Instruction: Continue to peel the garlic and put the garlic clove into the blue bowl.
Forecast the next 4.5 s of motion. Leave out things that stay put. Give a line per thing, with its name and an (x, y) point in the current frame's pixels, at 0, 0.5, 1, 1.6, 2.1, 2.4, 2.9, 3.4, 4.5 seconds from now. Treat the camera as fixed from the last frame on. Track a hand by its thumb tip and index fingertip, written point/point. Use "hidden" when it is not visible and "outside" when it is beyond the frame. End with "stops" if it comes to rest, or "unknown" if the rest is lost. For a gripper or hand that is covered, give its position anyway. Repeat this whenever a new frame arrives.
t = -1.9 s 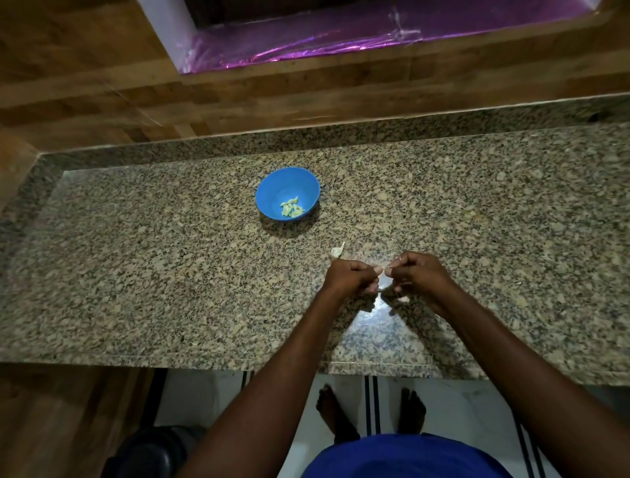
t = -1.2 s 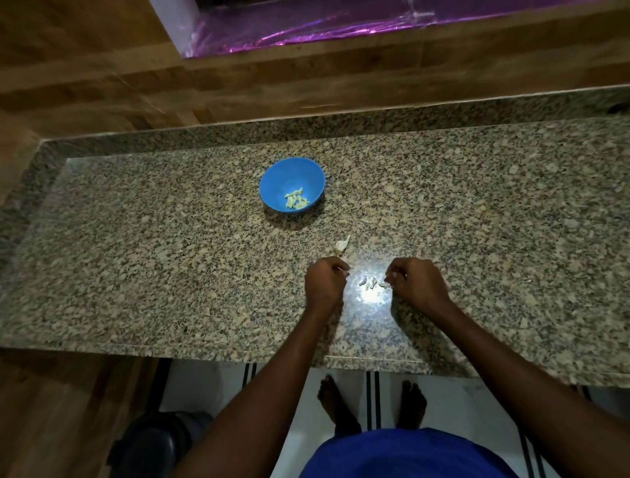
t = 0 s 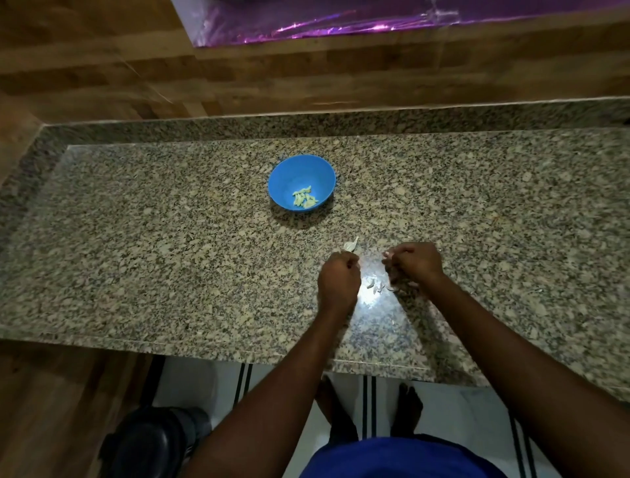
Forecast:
garlic clove: (387, 256) (384, 261) (381, 265) (397, 254) (401, 258) (396, 256) (390, 257) (395, 263) (393, 253)
left hand: (354, 264)/(356, 259) (352, 285)/(351, 257) (375, 266)/(377, 267) (390, 256)/(388, 259) (380, 257)/(381, 263) (379, 266)/(382, 261) (380, 256)/(381, 255) (378, 249)/(378, 256) (385, 252)/(388, 252)
right hand: (391, 259)/(389, 258) (385, 259)/(390, 264) (386, 268)/(387, 266) (402, 258)/(401, 261) (401, 257)/(403, 263) (395, 256)/(399, 261) (395, 263)/(392, 264) (393, 268)/(395, 266) (400, 261)/(393, 258)

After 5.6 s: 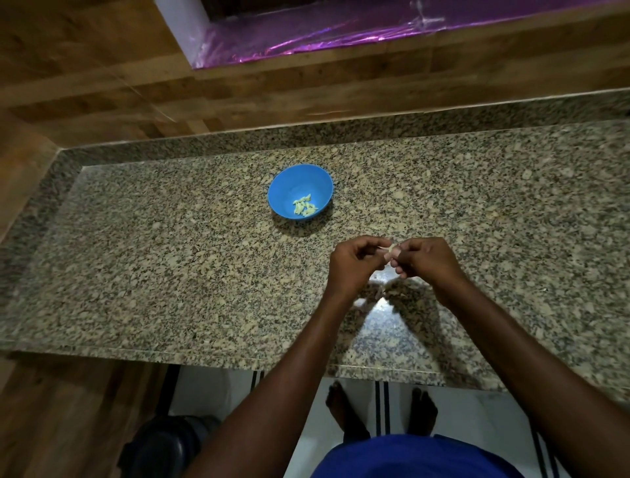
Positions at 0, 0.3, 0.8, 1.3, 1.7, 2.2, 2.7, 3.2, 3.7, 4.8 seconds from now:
garlic clove: (392, 250) (390, 250) (388, 248) (396, 250) (393, 248) (405, 256) (409, 266) (404, 274) hidden hidden
bits of garlic skin: (381, 292) (381, 292) (381, 292) (381, 292) (381, 292) (381, 292) (381, 292) (381, 292) (393, 293) (233, 385)
left hand: (389, 254)/(388, 245) (383, 253)/(387, 246) (385, 252)/(385, 243) (387, 256)/(390, 244) (386, 256)/(391, 245) (381, 256)/(384, 251) (369, 257)/(377, 254) (355, 263)/(360, 251) (383, 295)/(382, 287) (231, 391)/(230, 385)
right hand: (395, 252)/(392, 260) (398, 250)/(395, 255) (395, 253)/(399, 253) (395, 251)/(400, 260) (397, 251)/(398, 256) (409, 260)/(408, 260) (410, 265)/(411, 272) (412, 275)/(405, 278) (400, 300)/(404, 293) (241, 390)/(239, 385)

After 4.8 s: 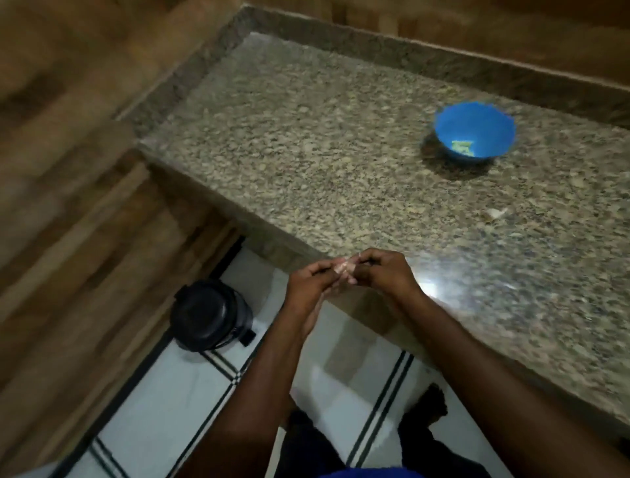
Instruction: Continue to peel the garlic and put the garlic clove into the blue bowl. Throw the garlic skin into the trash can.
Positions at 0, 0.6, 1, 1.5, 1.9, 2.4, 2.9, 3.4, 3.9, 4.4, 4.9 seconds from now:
bits of garlic skin: (345, 268) (137, 311) (159, 322) (197, 324) hidden hidden hidden hidden hidden hidden hidden
left hand: (342, 271)/(343, 267) (125, 315)/(131, 311) (152, 327)/(150, 323) (191, 323)/(193, 323) (184, 321)/(189, 320) (136, 282)/(139, 283) (337, 238)/(348, 245) (491, 251)/(487, 238) (469, 230)/(470, 208) (482, 213)/(477, 207) (502, 219)/(512, 206)
right hand: (353, 275)/(353, 270) (129, 313)/(131, 311) (161, 321)/(155, 319) (199, 313)/(209, 302) (199, 308)/(204, 310) (190, 273)/(186, 280) (389, 247)/(374, 254) (537, 267)/(532, 268) (527, 219)/(527, 220) (500, 124)/(489, 123) (521, 210)/(514, 226)

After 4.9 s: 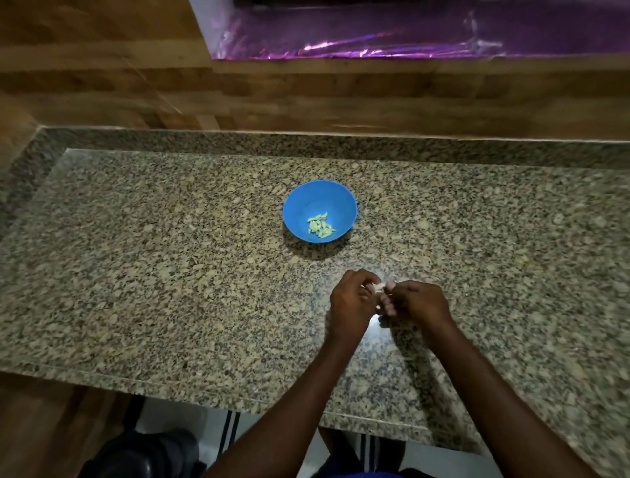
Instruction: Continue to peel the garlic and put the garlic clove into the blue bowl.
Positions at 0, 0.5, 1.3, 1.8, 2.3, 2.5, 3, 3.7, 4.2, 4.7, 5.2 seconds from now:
partial garlic bulb with stem: (377, 288) (404, 289) (359, 286) stops
garlic clove: hidden hidden (409, 325) hidden hidden hidden (403, 321) (415, 316) (414, 307) (416, 308) (422, 324)
left hand: (374, 298)/(377, 285) (402, 299)/(401, 286) (354, 311)/(359, 297) (357, 332)/(359, 311) (369, 335)/(362, 307) (372, 335)/(364, 305) (383, 320)/(384, 323) (411, 321)/(412, 315) (403, 309)/(400, 307) (407, 307)/(408, 308) (389, 318)/(394, 322)
right hand: (386, 286)/(386, 302) (409, 293)/(411, 290) (414, 332)/(412, 330) (402, 311)/(405, 305) (411, 316)/(414, 316) (411, 322)/(414, 323) (407, 323)/(408, 327) (422, 323)/(422, 321) (418, 305)/(434, 318) (421, 308)/(427, 318) (425, 319)/(429, 327)

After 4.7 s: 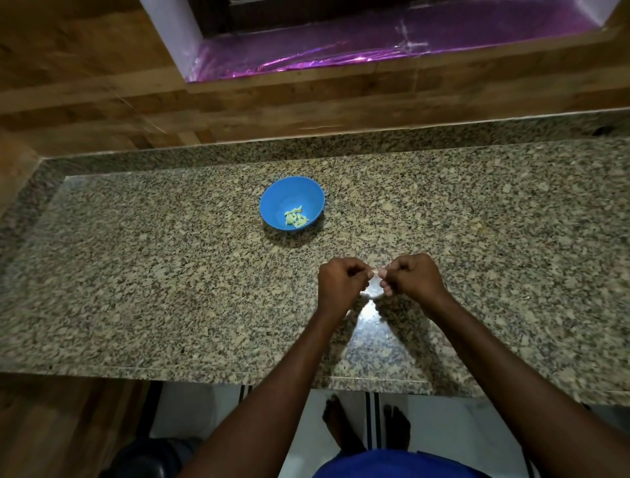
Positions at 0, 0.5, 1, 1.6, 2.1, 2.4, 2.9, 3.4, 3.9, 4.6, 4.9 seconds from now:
garlic clove: (376, 273) (385, 287) (373, 288) (373, 294) (381, 291) (376, 289) (390, 290) (402, 292) (423, 298) hidden hidden
bits of garlic skin: hidden (377, 300) (377, 300) (377, 300) (377, 300) (377, 300) (377, 300) (377, 300) (355, 318) (320, 346) (178, 428)
left hand: (368, 272)/(369, 274) (357, 286)/(361, 289) (368, 289)/(370, 289) (366, 302)/(369, 302) (371, 287)/(373, 283) (366, 292)/(366, 294) (368, 284)/(368, 281) (355, 278)/(360, 273) (403, 316)/(397, 298) (321, 338)/(322, 337) (185, 423)/(182, 415)
right hand: (381, 273)/(387, 281) (387, 283)/(391, 289) (379, 288)/(382, 292) (383, 293)/(384, 300) (388, 292)/(382, 294) (387, 289)/(389, 294) (394, 293)/(394, 295) (406, 300)/(405, 296) (431, 303)/(423, 301) (348, 340)/(346, 342) (212, 404)/(210, 405)

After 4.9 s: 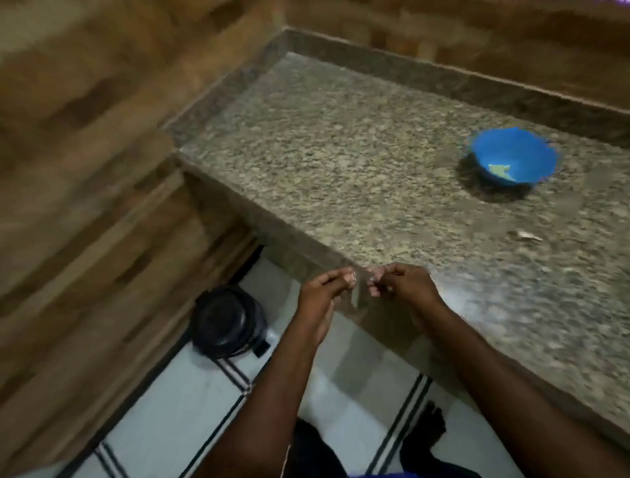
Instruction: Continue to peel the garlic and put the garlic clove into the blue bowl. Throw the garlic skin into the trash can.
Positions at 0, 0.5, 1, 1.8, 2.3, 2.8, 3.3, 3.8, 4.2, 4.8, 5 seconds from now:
partial garlic bulb with stem: (528, 236) (528, 236) (528, 236) (528, 236) (528, 236) (528, 236) (528, 236) (528, 236) (519, 230) (560, 225) (562, 222)
bits of garlic skin: (350, 279) (146, 306) (169, 325) hidden hidden hidden hidden hidden hidden hidden hidden
left hand: (351, 280)/(352, 273) (157, 309)/(154, 300) (178, 330)/(177, 325) (200, 321)/(203, 317) (236, 251)/(241, 249) (474, 238)/(488, 240) (493, 261)/(493, 240) (503, 229)/(505, 220) (512, 230)/(514, 226) (555, 223)/(554, 219) (560, 227)/(560, 218)
right hand: (378, 280)/(376, 280) (178, 299)/(176, 299) (193, 321)/(197, 320) (217, 306)/(221, 311) (265, 249)/(256, 256) (524, 255)/(507, 256) (560, 267)/(567, 263) (565, 171)/(564, 168) (568, 163)/(562, 168) (562, 230)/(564, 224) (564, 227)/(565, 228)

